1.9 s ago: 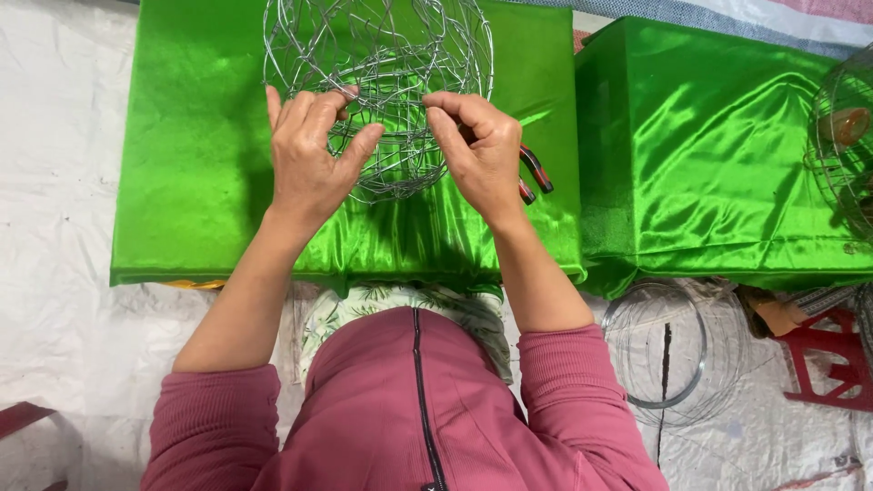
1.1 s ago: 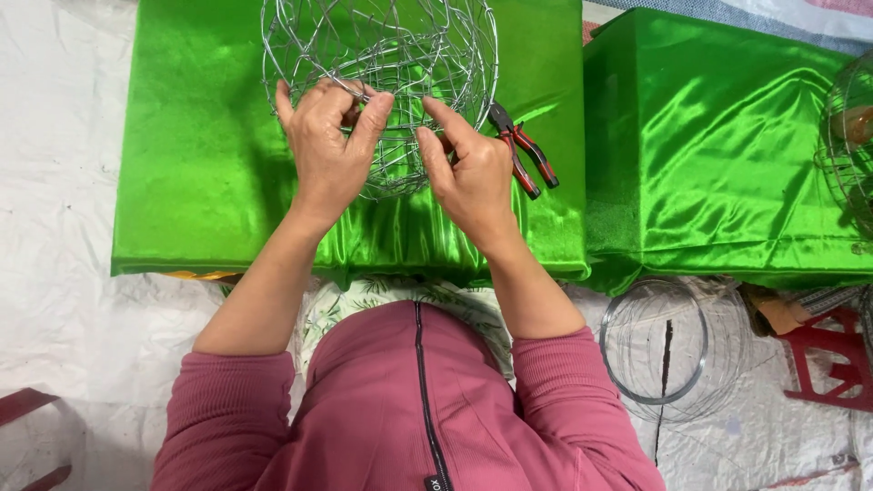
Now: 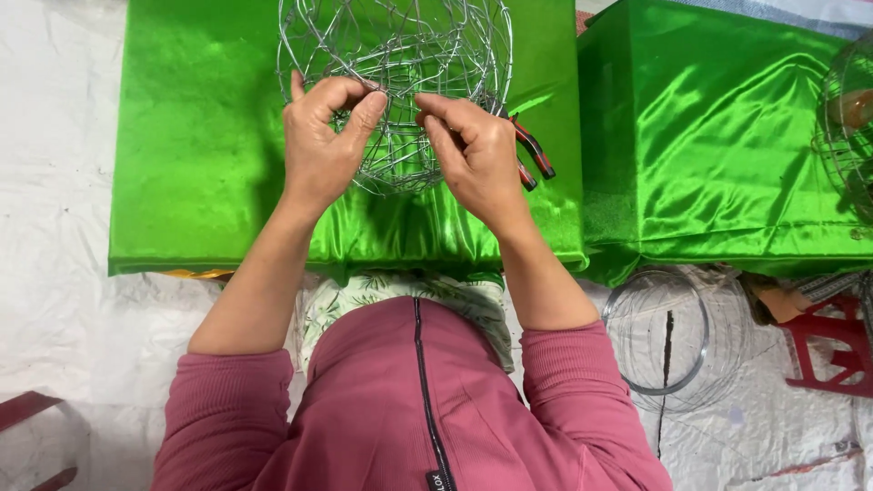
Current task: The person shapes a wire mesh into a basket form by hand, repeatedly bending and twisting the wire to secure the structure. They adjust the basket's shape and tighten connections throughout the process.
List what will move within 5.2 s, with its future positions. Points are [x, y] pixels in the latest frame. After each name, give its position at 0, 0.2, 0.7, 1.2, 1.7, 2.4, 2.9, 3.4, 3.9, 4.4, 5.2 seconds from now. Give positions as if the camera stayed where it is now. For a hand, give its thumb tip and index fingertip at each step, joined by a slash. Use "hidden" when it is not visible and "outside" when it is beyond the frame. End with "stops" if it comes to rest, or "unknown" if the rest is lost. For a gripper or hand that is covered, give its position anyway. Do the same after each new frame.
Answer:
left hand: [382, 97]/[377, 107] [389, 104]/[383, 97] [381, 113]/[383, 114] [381, 113]/[390, 105] [371, 120]/[388, 115] [385, 114]/[384, 106] [384, 115]/[377, 94] [396, 105]/[389, 84] [396, 106]/[390, 88] [399, 109]/[393, 101] [414, 113]/[396, 88]
right hand: [429, 119]/[418, 98] [408, 117]/[403, 91] [404, 109]/[414, 110] [415, 102]/[421, 92] [413, 110]/[405, 102] [435, 109]/[416, 103] [468, 129]/[461, 123] [418, 150]/[437, 96] [419, 158]/[434, 97] [441, 89]/[445, 57] [427, 103]/[419, 64]

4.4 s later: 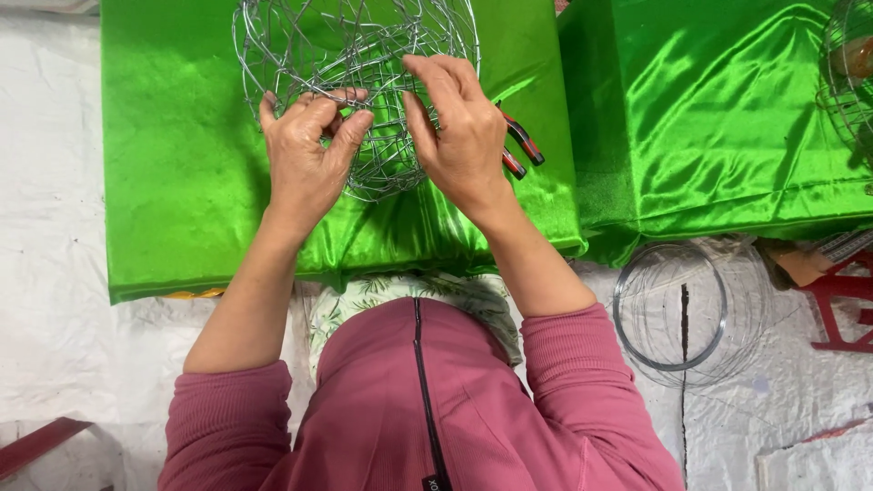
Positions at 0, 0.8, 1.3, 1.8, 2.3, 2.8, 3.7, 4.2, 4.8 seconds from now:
left hand: [371, 116]/[365, 108] [387, 119]/[368, 95] [388, 118]/[362, 101] [383, 117]/[325, 86] [373, 105]/[290, 71] [357, 106]/[290, 68] [389, 108]/[284, 65] [390, 112]/[287, 70] [325, 89]/[306, 91]
right hand: [410, 92]/[409, 60] [396, 109]/[385, 69] [424, 100]/[421, 48] [416, 103]/[410, 94] [391, 116]/[390, 111] [387, 84]/[390, 41] [433, 54]/[415, 37] [407, 66]/[389, 56] [408, 50]/[399, 50]

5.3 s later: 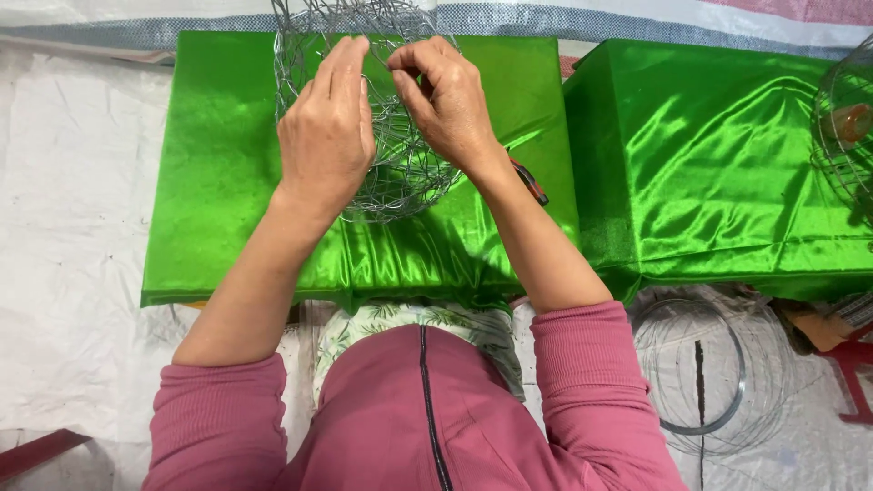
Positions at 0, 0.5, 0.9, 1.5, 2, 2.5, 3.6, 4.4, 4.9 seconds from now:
silver wire mesh basket: [374, 109] [368, 111] [373, 113] [372, 116] [371, 122] [374, 126] [365, 110] [365, 115] [407, 109]
left hand: [358, 84]/[360, 40] [362, 28]/[358, 46] [348, 29]/[344, 38] [359, 41]/[353, 47] [354, 55]/[343, 76] [367, 49]/[337, 106] [306, 115]/[267, 83] [298, 156]/[271, 120] [359, 190]/[315, 126]
right hand: [397, 74]/[392, 69] [382, 69]/[379, 65] [381, 61]/[387, 76] [390, 67]/[371, 57] [412, 95]/[371, 58] [411, 94]/[380, 69] [405, 105]/[389, 84] [464, 148]/[475, 103] [515, 113]/[503, 86]

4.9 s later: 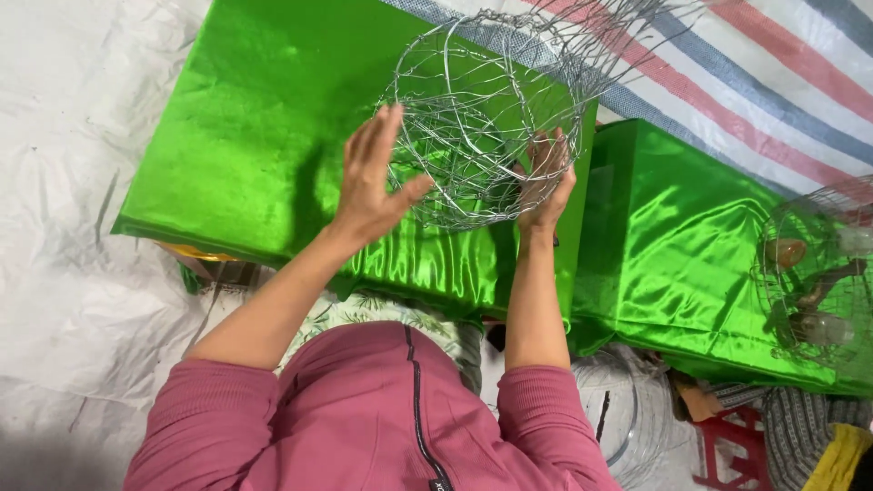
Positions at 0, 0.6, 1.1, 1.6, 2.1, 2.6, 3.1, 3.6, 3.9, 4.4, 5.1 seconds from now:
silver wire mesh basket: [484, 120] [482, 130] [452, 120] [451, 125] [455, 132] [467, 129] [441, 113] [450, 131] [451, 135] [463, 136] [493, 129]
left hand: [430, 185]/[400, 105] [391, 136]/[377, 76] [352, 39]/[360, 2] [375, 64]/[390, 47] [361, 50]/[384, 39] [405, 179]/[421, 166] [415, 178]/[427, 158] [469, 239]/[470, 186] [382, 151]/[333, 80] [423, 157]/[405, 87] [463, 146]/[448, 117]
right hand: [570, 158]/[561, 128] [582, 151]/[563, 117] [563, 140]/[566, 89] [546, 128]/[537, 101] [517, 207]/[531, 169] [589, 105]/[545, 78] [610, 137]/[586, 108] [492, 190]/[516, 163] [511, 194]/[515, 166] [485, 192]/[506, 166] [536, 159]/[567, 143]

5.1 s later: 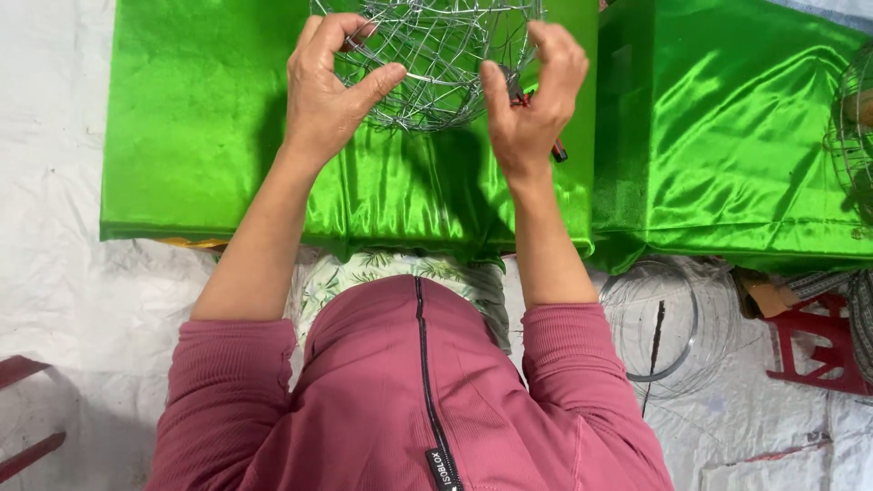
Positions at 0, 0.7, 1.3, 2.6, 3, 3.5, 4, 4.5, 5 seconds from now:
silver wire mesh basket: [430, 34] outside outside [395, 12] [398, 16] [393, 16] [396, 9] [361, 25] [357, 65]
left hand: [399, 66]/[372, 33] [313, 38]/outside [306, 39]/outside outside outside outside outside outside unknown
right hand: [491, 61]/[529, 29] [453, 81]/[458, 98] [447, 71]/[452, 87] [514, 68]/[500, 52] [521, 52]/[516, 43] [512, 41]/[508, 22] outside [458, 145]/[478, 87] [429, 156]/[449, 119]

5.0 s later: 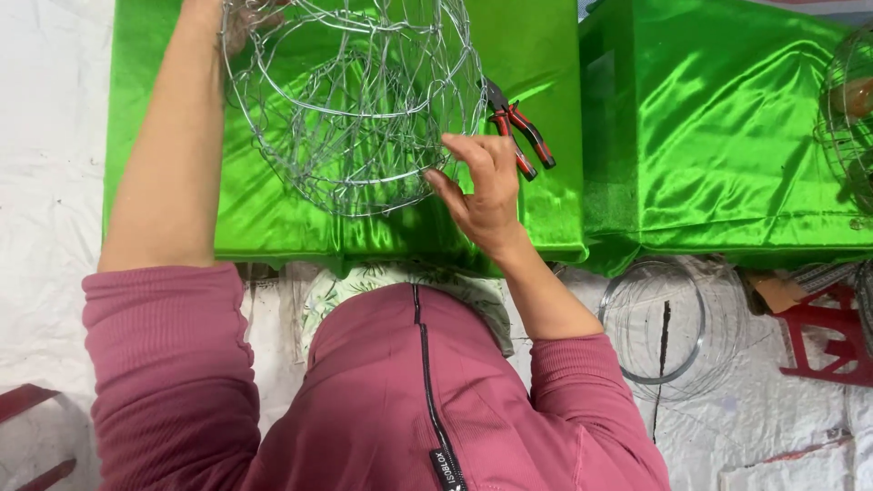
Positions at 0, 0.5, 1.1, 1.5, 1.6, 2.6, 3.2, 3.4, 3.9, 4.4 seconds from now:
silver wire mesh basket: [355, 93] [343, 92] [344, 77] [353, 81] [357, 85] [397, 78] [412, 65] [424, 71] [412, 66] [416, 52]
right hand: [427, 173]/[444, 139] [407, 160]/[435, 138] [406, 128]/[423, 97] [412, 138]/[428, 103] [424, 143]/[440, 110] [513, 77]/[509, 41] [552, 35]/[540, 13] [537, 107]/[537, 83] [503, 140]/[518, 107] [555, 11]/outside

